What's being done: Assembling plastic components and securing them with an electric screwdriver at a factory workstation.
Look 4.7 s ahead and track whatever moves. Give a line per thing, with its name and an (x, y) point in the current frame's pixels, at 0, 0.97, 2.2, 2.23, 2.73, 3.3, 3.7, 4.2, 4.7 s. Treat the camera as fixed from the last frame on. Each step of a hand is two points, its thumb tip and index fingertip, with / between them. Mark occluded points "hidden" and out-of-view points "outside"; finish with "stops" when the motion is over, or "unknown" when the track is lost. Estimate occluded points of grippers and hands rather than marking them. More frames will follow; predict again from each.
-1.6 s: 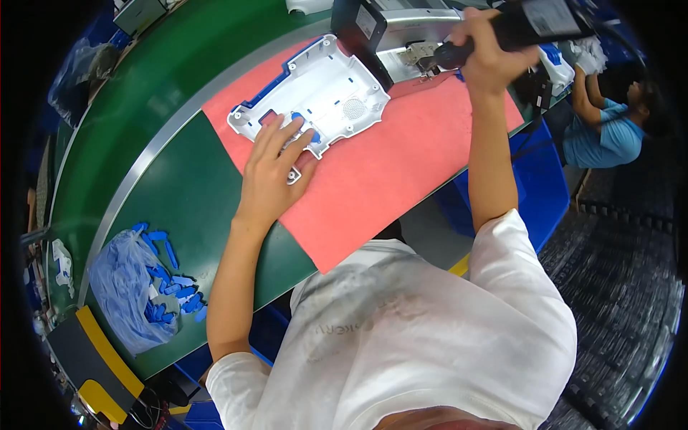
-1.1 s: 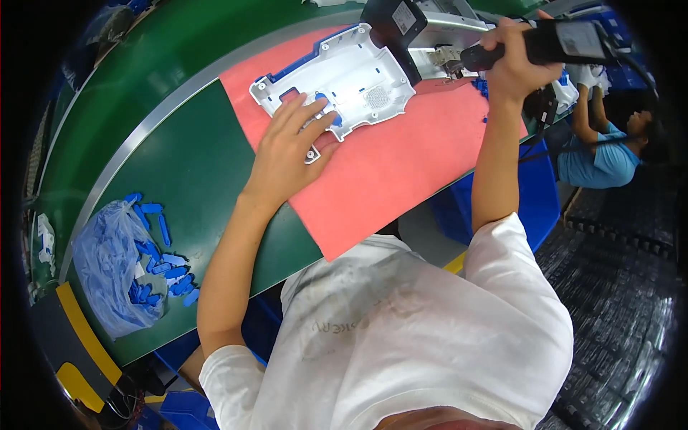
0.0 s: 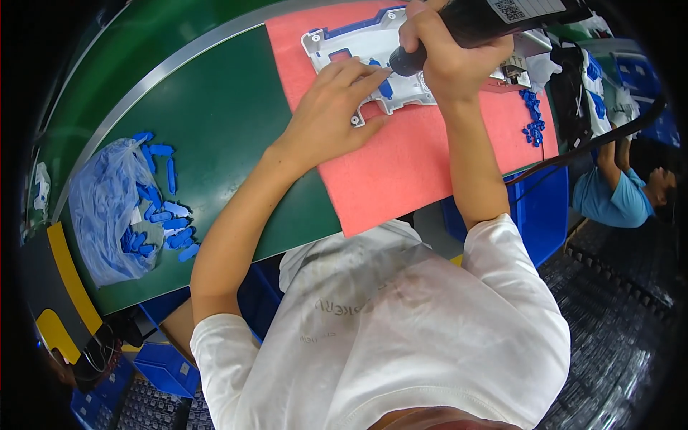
black electric screwdriver: (478, 24) (617, 119) (457, 15) (458, 15) (481, 42) (466, 57) (580, 92) (595, 82) (515, 54)
right hand: (413, 2)/outside (611, 82)/(617, 84) (397, 7)/outside (395, 8)/outside (393, 38)/outside (398, 35)/outside (553, 45)/(571, 38) (581, 61)/(584, 64) (450, 32)/outside

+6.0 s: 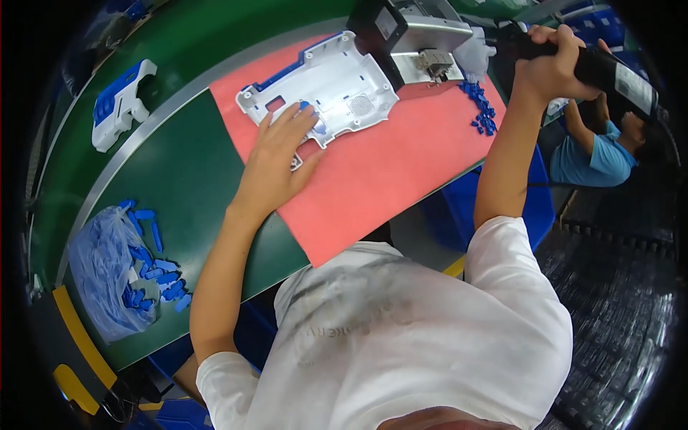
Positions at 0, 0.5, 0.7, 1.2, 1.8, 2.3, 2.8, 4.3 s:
black electric screwdriver: (586, 69) (521, 53) (456, 57) (385, 56) (385, 105) (579, 148) (496, 111) (422, 23)
white plastic housing with blue trim: (319, 95) (319, 95) (319, 95) (319, 95) (319, 95) (283, 63) (175, 24) hidden
left hand: (316, 153)/(316, 116) (313, 152)/(312, 117) (318, 152)/(319, 116) (320, 153)/(323, 127) (319, 152)/(317, 133) (264, 95)/(261, 86) (189, 36)/(173, 33) (171, 237)/(153, 229)
right hand: (556, 29)/(573, 31) (486, 34)/(510, 13) (405, 49)/(421, 35) (323, 72)/(342, 29) (332, 105)/(347, 70) (543, 110)/(566, 69) (448, 107)/(473, 84) (465, 99)/(467, 91)

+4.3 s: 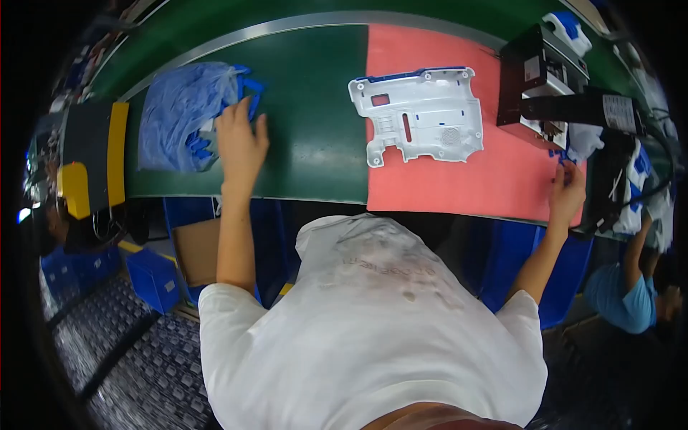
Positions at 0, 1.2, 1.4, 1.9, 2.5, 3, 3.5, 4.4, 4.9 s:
black electric screwdriver: (581, 110) (581, 110) (581, 110) (581, 110) (621, 188) (606, 145) (544, 83) (528, 74) (620, 194)
white plastic housing with blue trim: (419, 114) (419, 114) (419, 114) (415, 111) (443, 96) stops
long blue plastic insert: hidden (414, 127) (410, 128) (404, 127) (433, 105) stops
left hand: (260, 118)/(248, 103) (395, 134)/(413, 131) (380, 151)/(384, 125) (390, 164)/(402, 139) (385, 143)/(406, 128) (406, 130)/(425, 115) (415, 131)/(434, 114) (420, 134)/(435, 117) (412, 133)/(432, 115)
right hand: (556, 166)/(561, 160) (420, 119)/(417, 99) (414, 123)/(411, 113) (408, 124)/(412, 119) (608, 142)/(632, 146) (585, 117)/(616, 116) (483, 50)/(529, 33) (456, 46)/(491, 27) (602, 131)/(598, 128)

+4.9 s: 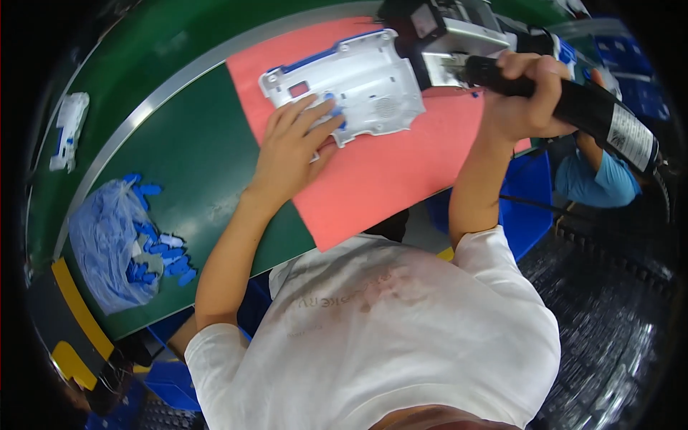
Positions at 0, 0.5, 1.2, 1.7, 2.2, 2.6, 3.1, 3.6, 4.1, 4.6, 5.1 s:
black electric screwdriver: (564, 102) (542, 65) (431, 54) (429, 65) (414, 61) (431, 63) (549, 72) (458, 55) (611, 91) (543, 81) (550, 72)
left hand: (325, 148)/(337, 120) (320, 146)/(330, 120) (333, 145)/(340, 120) (333, 147)/(341, 121) (336, 144)/(339, 120) (334, 142)/(339, 117) (326, 147)/(337, 109) (328, 146)/(329, 96) stops
right hand: (533, 59)/(528, 58) (509, 49)/(540, 34) (361, 57)/(406, 9) (355, 71)/(394, 27) (344, 72)/(390, 17) (374, 60)/(423, 17) (519, 49)/(551, 42) (400, 46)/(446, 5) (579, 49)/(607, 62) (518, 64)/(554, 49) (515, 47)/(550, 37)

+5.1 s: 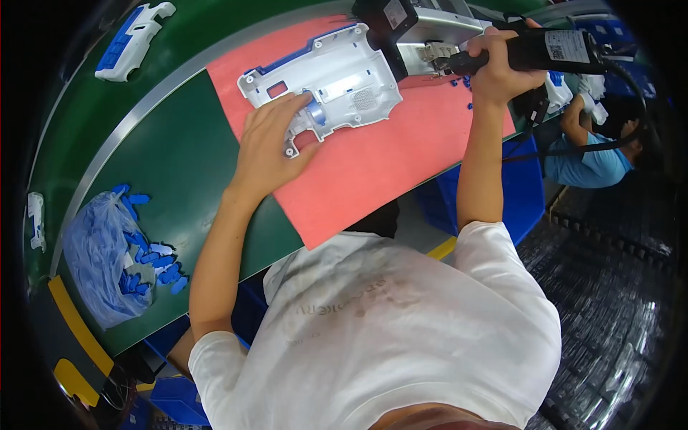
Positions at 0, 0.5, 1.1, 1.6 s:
black electric screwdriver: (527, 52) (443, 41) (368, 29) (382, 67)
right hand: (490, 30)/(525, 18) (379, 36)/(398, 31) (302, 48)/(319, 24) (308, 77)/(335, 34)

